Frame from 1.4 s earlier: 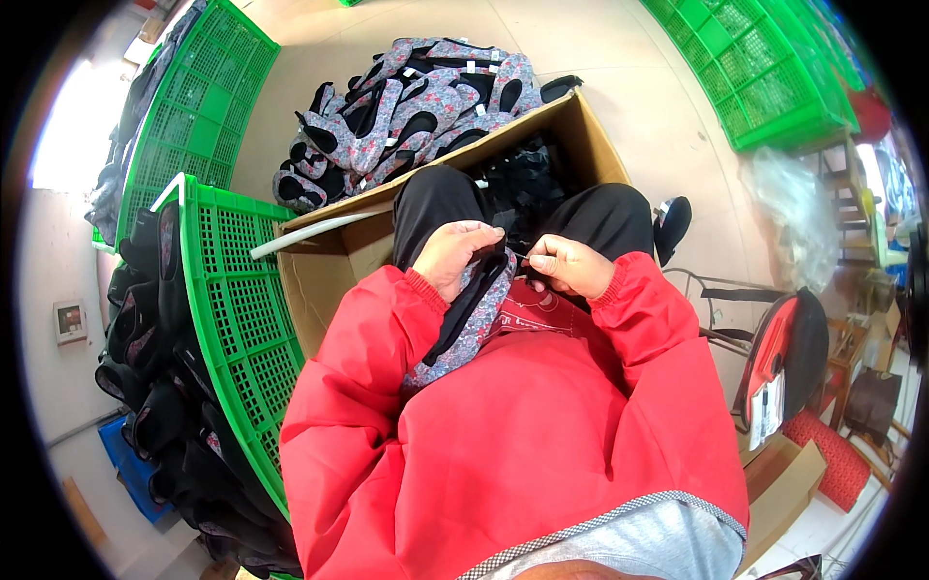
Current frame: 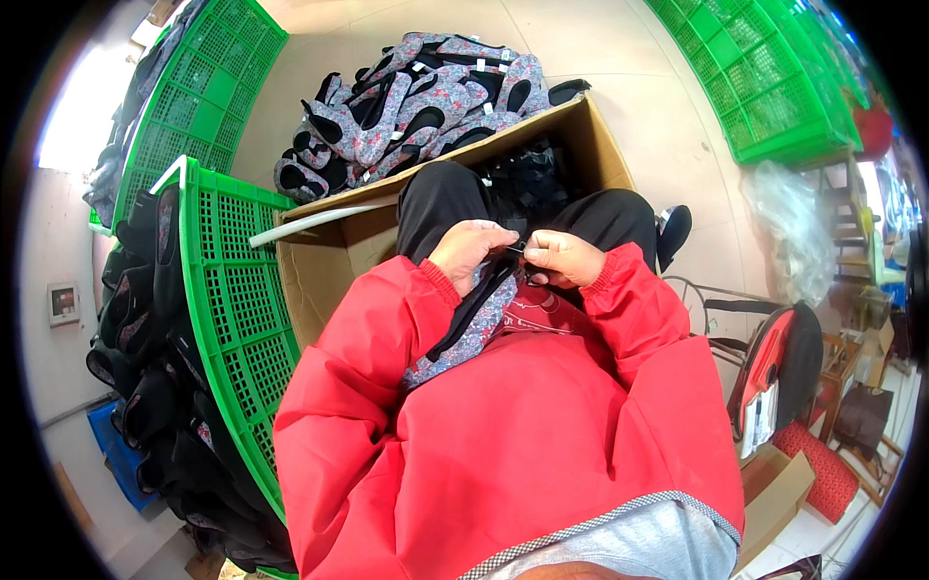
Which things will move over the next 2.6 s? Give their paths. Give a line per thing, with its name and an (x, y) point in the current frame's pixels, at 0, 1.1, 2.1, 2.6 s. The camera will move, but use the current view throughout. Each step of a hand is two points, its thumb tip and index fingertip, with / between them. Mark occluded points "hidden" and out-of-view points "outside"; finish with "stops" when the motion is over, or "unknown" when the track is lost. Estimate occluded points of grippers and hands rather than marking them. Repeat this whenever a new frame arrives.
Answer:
small black thread snips: (524, 257) (534, 247) (503, 263) (501, 263)
left hand: (516, 235)/(507, 242) (492, 250)/(502, 218) (477, 257)/(485, 244) (477, 257)/(484, 244)
right hand: (526, 251)/(527, 261) (546, 249)/(534, 257) (498, 276)/(505, 260) (498, 273)/(504, 261)

